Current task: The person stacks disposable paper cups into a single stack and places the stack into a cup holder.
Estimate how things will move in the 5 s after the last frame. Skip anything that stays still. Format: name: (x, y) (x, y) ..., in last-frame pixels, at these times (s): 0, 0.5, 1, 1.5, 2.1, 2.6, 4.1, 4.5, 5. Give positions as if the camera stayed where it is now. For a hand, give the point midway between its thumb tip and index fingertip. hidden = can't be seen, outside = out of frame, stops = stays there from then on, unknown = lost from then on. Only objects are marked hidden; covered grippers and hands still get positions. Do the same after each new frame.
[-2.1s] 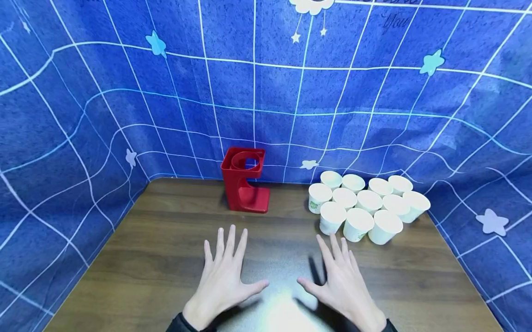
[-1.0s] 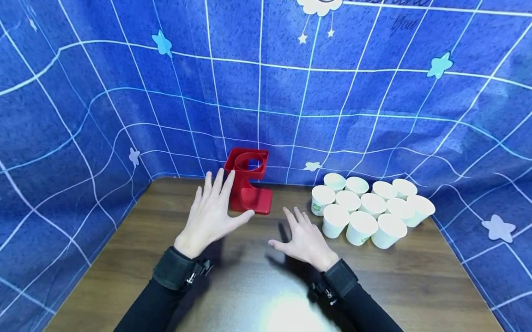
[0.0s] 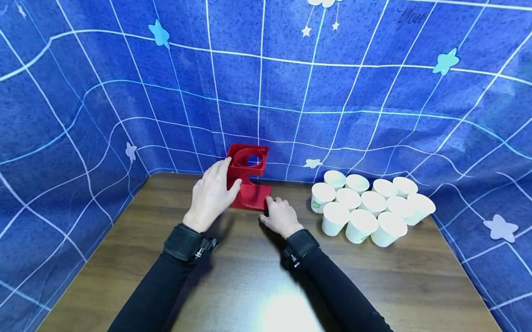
red plastic cup holder: (248, 178) (248, 177) (248, 183) (251, 191) (251, 199) (251, 202) stops
left hand: (229, 168) (225, 170) (225, 174) (228, 183) (226, 192) (225, 194) (223, 199) stops
right hand: (258, 208) (259, 209) (261, 216) (263, 222) (264, 231) (265, 234) (262, 238) stops

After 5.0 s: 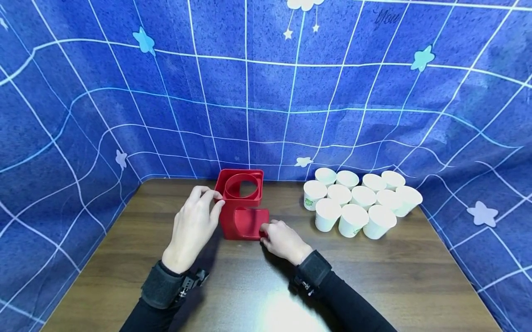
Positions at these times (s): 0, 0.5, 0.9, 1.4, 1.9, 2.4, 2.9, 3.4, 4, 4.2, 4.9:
left hand: (216, 200) (215, 200) (212, 201) (219, 231) (256, 257) unknown
right hand: (257, 238) (257, 238) (258, 240) (275, 251) (297, 253) (303, 253) (312, 248) (332, 236) (361, 225) (366, 225) (361, 230)

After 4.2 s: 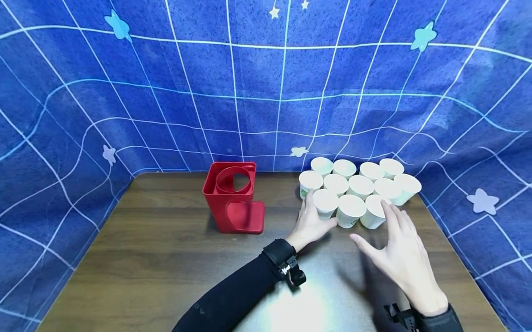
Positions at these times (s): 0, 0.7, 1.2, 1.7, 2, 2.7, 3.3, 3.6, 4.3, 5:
white paper cup: (325, 204) (319, 214) (303, 228) (287, 247) (277, 253) (268, 259) stops
left hand: (320, 203) (315, 213) (299, 229) (286, 248) (276, 256) (268, 261) stops
right hand: (361, 218) (357, 224) (347, 225) (331, 231) (319, 236) (316, 245) (344, 215) (373, 200) (382, 203) (374, 207)

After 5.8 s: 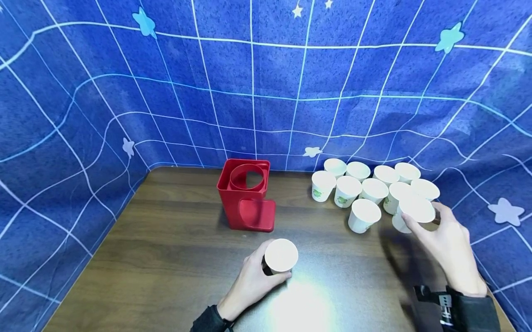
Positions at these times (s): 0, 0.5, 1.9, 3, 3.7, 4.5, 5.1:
white paper cup: (413, 213) (414, 206) (319, 217) (281, 246) (281, 251) stops
right hand: (412, 210) (415, 201) (316, 216) (278, 245) (277, 251) (276, 254) (282, 253)

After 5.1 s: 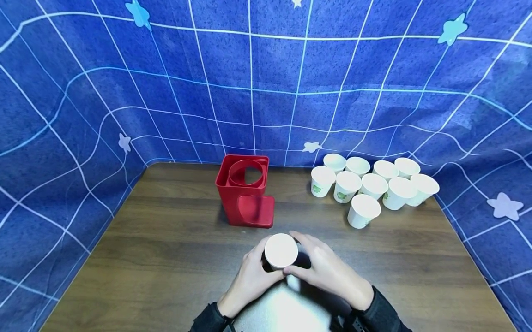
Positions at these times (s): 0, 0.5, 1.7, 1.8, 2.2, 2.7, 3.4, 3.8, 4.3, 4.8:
white paper cup: (363, 211) (363, 211) (363, 211) (363, 211) (363, 210) (359, 211) (339, 210) (328, 213) (313, 220) (292, 230)
right hand: (281, 249) (302, 236) (364, 198) (362, 201) (357, 205) (350, 206) (333, 205) (322, 210) (306, 218) (284, 231)

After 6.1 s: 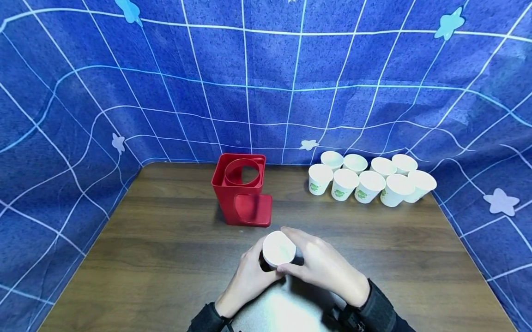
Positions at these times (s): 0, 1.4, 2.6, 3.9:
right hand: (275, 247) (276, 248) (356, 197) (392, 184)

